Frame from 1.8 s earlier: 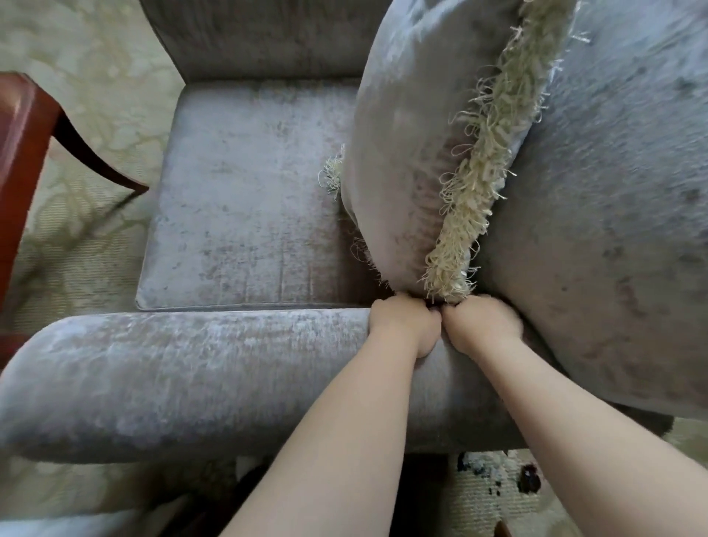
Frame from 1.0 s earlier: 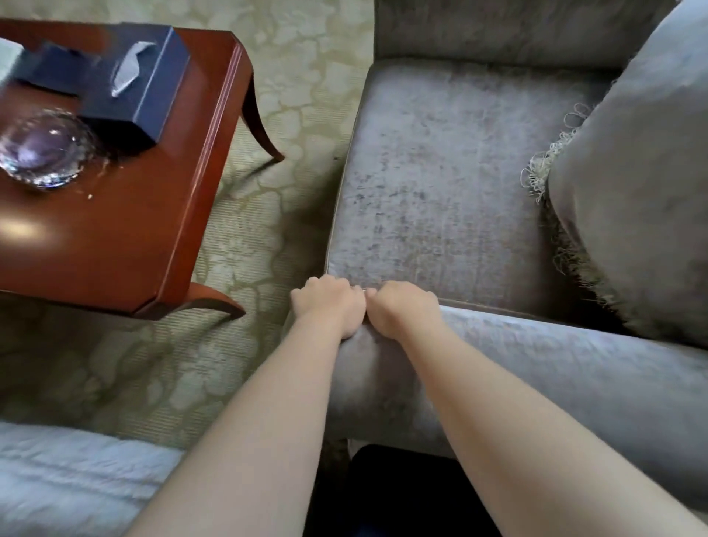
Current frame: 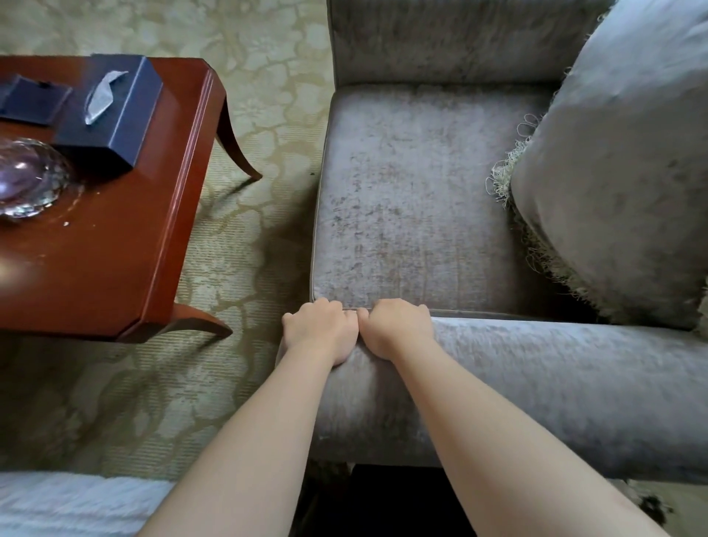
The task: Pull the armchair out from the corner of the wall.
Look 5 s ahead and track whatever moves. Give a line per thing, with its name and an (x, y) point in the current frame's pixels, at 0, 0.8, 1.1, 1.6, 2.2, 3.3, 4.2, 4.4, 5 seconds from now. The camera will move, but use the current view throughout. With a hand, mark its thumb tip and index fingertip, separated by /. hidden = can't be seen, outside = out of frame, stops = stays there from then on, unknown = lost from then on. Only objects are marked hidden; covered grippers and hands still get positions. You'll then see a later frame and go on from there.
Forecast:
grey velvet armchair: (476, 227) (490, 231) (509, 227) (541, 222) (554, 233) (524, 242) (467, 246) (466, 245) (480, 241)
left hand: (343, 304)/(334, 315) (351, 315)/(340, 325) (562, 331)/(529, 329) (684, 332)/(658, 338) (683, 328)/(652, 332) (683, 356)/(628, 349) (303, 331)/(292, 344) (303, 332)/(292, 342) (308, 333)/(295, 355)
right hand: (363, 303)/(373, 322) (394, 323)/(403, 328) (637, 322)/(631, 334) (704, 332)/(685, 330) (698, 326)/(678, 329) (706, 349)/(691, 355) (333, 327)/(345, 341) (332, 327)/(346, 340) (331, 334)/(351, 355)

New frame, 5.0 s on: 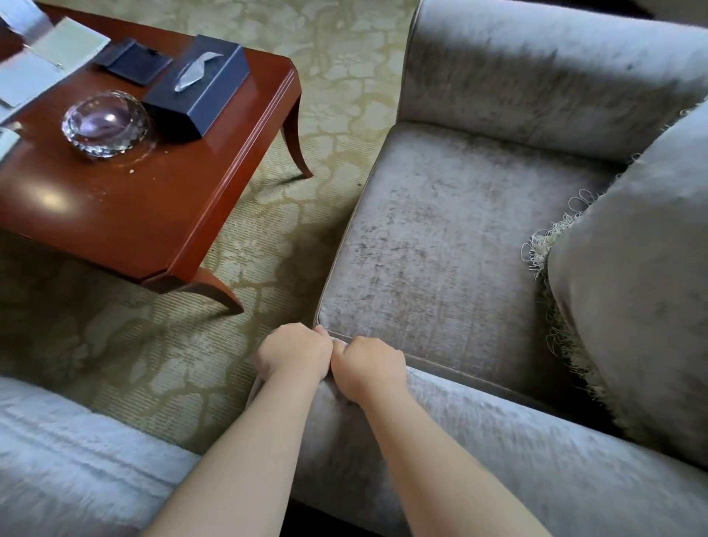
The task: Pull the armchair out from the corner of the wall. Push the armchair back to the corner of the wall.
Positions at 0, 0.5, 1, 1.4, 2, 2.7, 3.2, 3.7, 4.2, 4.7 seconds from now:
grey velvet armchair: (503, 282) (500, 282) (482, 277) (476, 275) (477, 276) (477, 282) (481, 285) (486, 285) (499, 285) (497, 251)
left hand: (311, 325)/(293, 343) (303, 349)/(288, 342) (435, 345)/(404, 338) (680, 460)/(637, 446) (686, 464)/(657, 455) (685, 464)/(654, 466) (686, 486)/(651, 478) (512, 407)/(493, 401) (311, 343)/(294, 347) (318, 337)/(285, 304)
right hand: (333, 332)/(347, 359) (340, 344)/(362, 362) (534, 389)/(539, 413) outside outside/(700, 459) outside/(694, 456) outside/(702, 486) (562, 425)/(544, 412) (344, 355)/(354, 374) (436, 355)/(455, 354)

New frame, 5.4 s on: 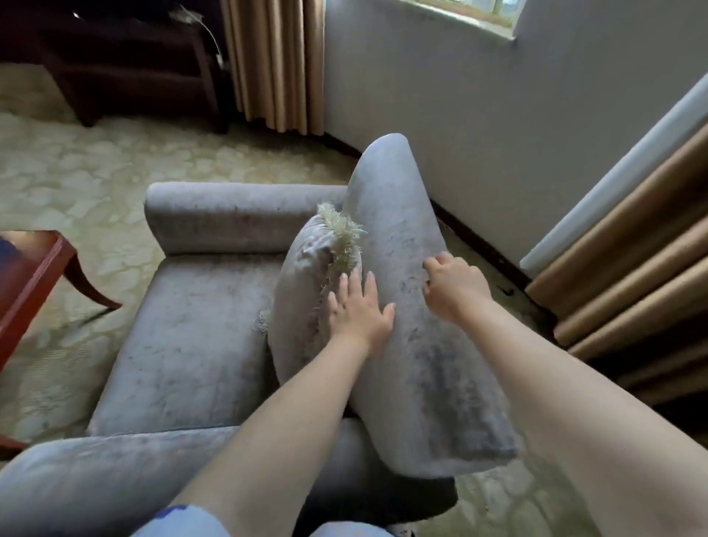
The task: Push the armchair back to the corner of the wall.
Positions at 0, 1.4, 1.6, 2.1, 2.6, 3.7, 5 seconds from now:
grey velvet armchair: (249, 349) (249, 349) (249, 349) (249, 349) (249, 349) (249, 349) (254, 306)
left hand: (390, 300)/(365, 269) (410, 234)/(377, 264) (395, 205)/(369, 231) (371, 183)/(359, 200) (366, 184)/(357, 200) (388, 164)/(419, 173) (404, 145)/(395, 150)
right hand: (427, 277)/(429, 268) (417, 205)/(403, 203) (404, 176)/(392, 177) (385, 157)/(379, 167) (406, 165)/(378, 175) (366, 155)/(360, 165) (407, 149)/(405, 167)

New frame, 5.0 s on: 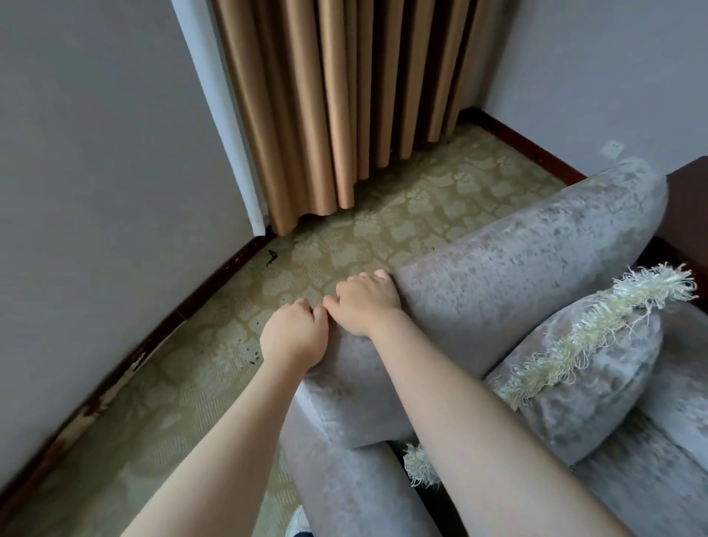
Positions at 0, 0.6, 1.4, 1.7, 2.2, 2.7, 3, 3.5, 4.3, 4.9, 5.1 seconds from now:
grey velvet armchair: (614, 471) (613, 477) (587, 502) (587, 502) (587, 502) (630, 482) (651, 473) (658, 438) (666, 434) (673, 439) (678, 441)
left hand: (312, 300)/(308, 323) (330, 305)/(324, 317) (393, 217)/(408, 199) (444, 215)/(467, 196) (509, 193)/(556, 188) (587, 196)/(635, 208) (648, 192)/(673, 205) (656, 178)/(676, 190) (653, 179)/(662, 186) (658, 174)/(672, 185) (646, 174)/(688, 181)
right hand: (328, 289)/(344, 297) (350, 269)/(371, 248) (420, 245)/(481, 235) (423, 244)/(481, 243) (485, 222)/(509, 266) (481, 232)/(498, 268) (560, 194)/(564, 233) (607, 156)/(622, 202) (621, 154)/(637, 190) (589, 171)/(628, 186) (569, 189)/(610, 199)

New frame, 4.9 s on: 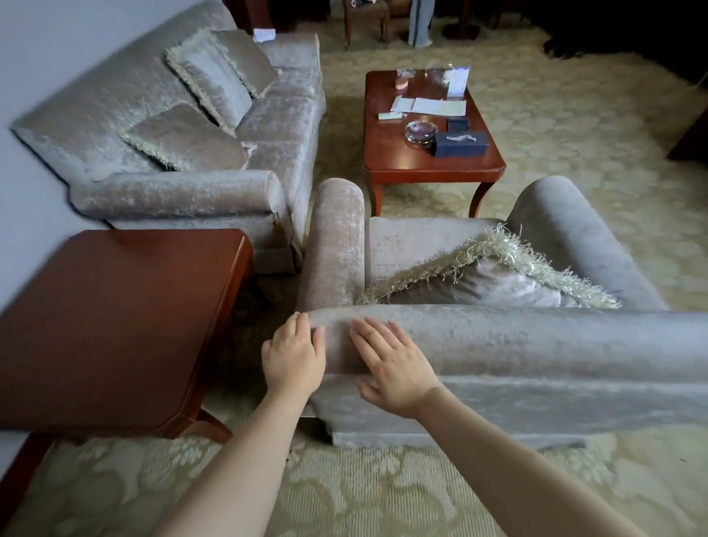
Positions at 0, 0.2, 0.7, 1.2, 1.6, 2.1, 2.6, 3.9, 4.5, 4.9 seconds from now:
grey velvet armchair: (437, 249) (434, 248) (463, 232) (469, 252) (474, 253) (472, 252) (466, 244) (446, 255) (446, 242) (450, 244)
left hand: (315, 328)/(303, 317) (347, 328)/(323, 298) (532, 336)/(508, 298) outside/(685, 335) outside/(705, 323) outside (548, 336)/(517, 300) (367, 334)/(348, 318) (373, 338)/(353, 316) (540, 331)/(510, 330)
right hand: (360, 391)/(359, 338) (427, 377)/(427, 324) (576, 361)/(589, 320) outside outside outside (623, 347)/(620, 323) (380, 333)/(390, 324) (402, 348)/(405, 326) (603, 340)/(598, 315)

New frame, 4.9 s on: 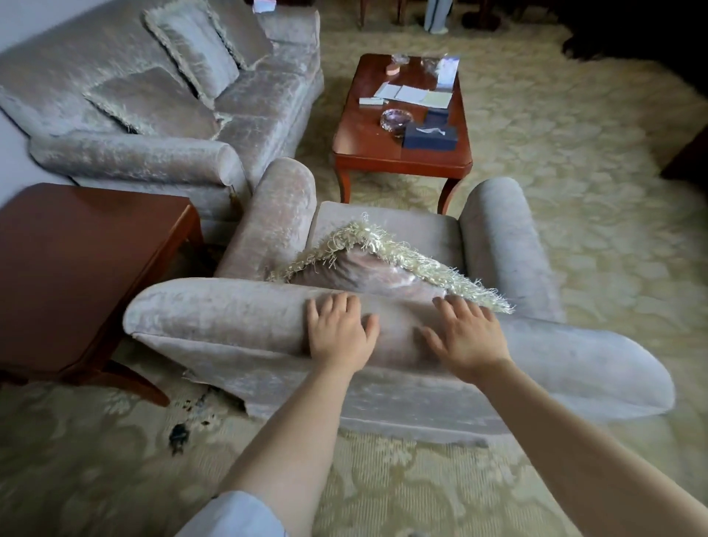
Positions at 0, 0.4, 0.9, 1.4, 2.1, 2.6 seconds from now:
grey velvet armchair: (382, 235) (397, 257) stops
left hand: (370, 317)/(354, 314) (371, 314)/(355, 305) (372, 307)/(353, 300) (407, 315)/(373, 333) (567, 324)/(566, 374) (568, 232)/(558, 249)
right hand: (423, 330)/(438, 309) (465, 337)/(471, 317) (542, 329)/(508, 307) (610, 271)/(583, 262) (614, 168)/(581, 167) (528, 64)/(535, 61)

